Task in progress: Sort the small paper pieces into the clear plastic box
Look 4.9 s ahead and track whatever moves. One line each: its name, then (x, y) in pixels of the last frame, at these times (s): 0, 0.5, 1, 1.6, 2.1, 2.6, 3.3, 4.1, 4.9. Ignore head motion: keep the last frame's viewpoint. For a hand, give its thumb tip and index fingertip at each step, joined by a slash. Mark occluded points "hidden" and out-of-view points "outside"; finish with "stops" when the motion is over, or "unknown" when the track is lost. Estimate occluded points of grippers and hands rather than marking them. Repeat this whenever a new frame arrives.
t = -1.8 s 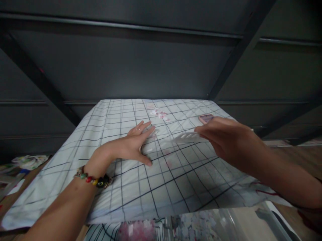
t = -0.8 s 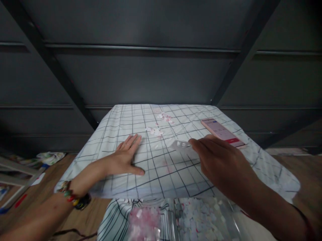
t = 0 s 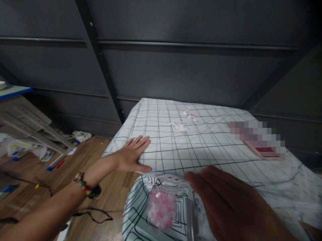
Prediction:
white slotted plastic card: (171, 179) (215, 124) (215, 125) (213, 125) (201, 124) (198, 127) (206, 122) (211, 136) (226, 150)
pile of mostly white paper pieces: (180, 127) (180, 127) (180, 127) (180, 127) (180, 127) (180, 127) (183, 124) (188, 123) (188, 123)
few white paper pieces: hidden hidden (188, 141) (188, 141) (188, 141) (188, 141) (188, 141) (192, 148) (203, 161)
left hand: (150, 173)/(149, 141) (177, 148)/(169, 126) (177, 146)/(178, 118) stops
right hand: (208, 192)/(183, 186) (227, 117)/(219, 117) (224, 118)/(219, 123) (224, 114)/(218, 122) (218, 118)/(209, 123) (214, 119)/(206, 128) (224, 117)/(213, 122) (227, 123)/(217, 133) (251, 147)/(231, 148)

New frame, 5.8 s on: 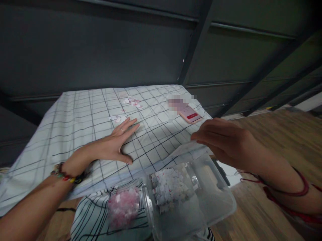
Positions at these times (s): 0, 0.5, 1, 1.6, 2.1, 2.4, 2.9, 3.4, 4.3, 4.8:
white slotted plastic card: (187, 149) (140, 108) (131, 115) (131, 115) (134, 117) (131, 117) (130, 116) (129, 113) (127, 115) (126, 118)
left hand: (132, 163)/(139, 125) (126, 134)/(113, 109) (124, 135)/(112, 112) stops
right hand: (206, 136)/(191, 144) (149, 97)/(139, 100) (147, 102)/(138, 109) (148, 105)/(139, 110) (149, 105)/(141, 110) (145, 106)/(138, 112) (142, 108)/(138, 116) (140, 107)/(137, 114) (141, 106)/(135, 113) (139, 109)/(134, 116)

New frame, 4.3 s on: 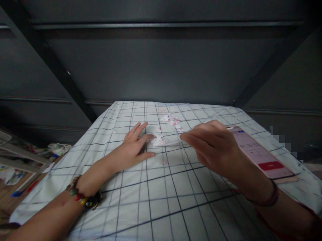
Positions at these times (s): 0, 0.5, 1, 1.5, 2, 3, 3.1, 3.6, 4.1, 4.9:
white slotted plastic card: (171, 142) (168, 146) (165, 152) (168, 157) (183, 152) (184, 131) (181, 132) (174, 126) (177, 129) (191, 137)
left hand: (153, 153)/(153, 139) (153, 157)/(151, 134) (150, 160)/(147, 128) (147, 169)/(146, 130) (147, 174)/(150, 132) (149, 163)/(147, 130) (150, 162)/(147, 131) (151, 162)/(150, 130) (150, 162)/(150, 131) unknown
right hand: (195, 135)/(182, 142) (192, 139)/(180, 146) (184, 145)/(176, 149) (187, 146)/(178, 155) (206, 138)/(192, 148) (210, 126)/(194, 127) (211, 127)/(194, 131) (190, 124)/(180, 123) (201, 122)/(186, 124) (212, 128)/(204, 137)

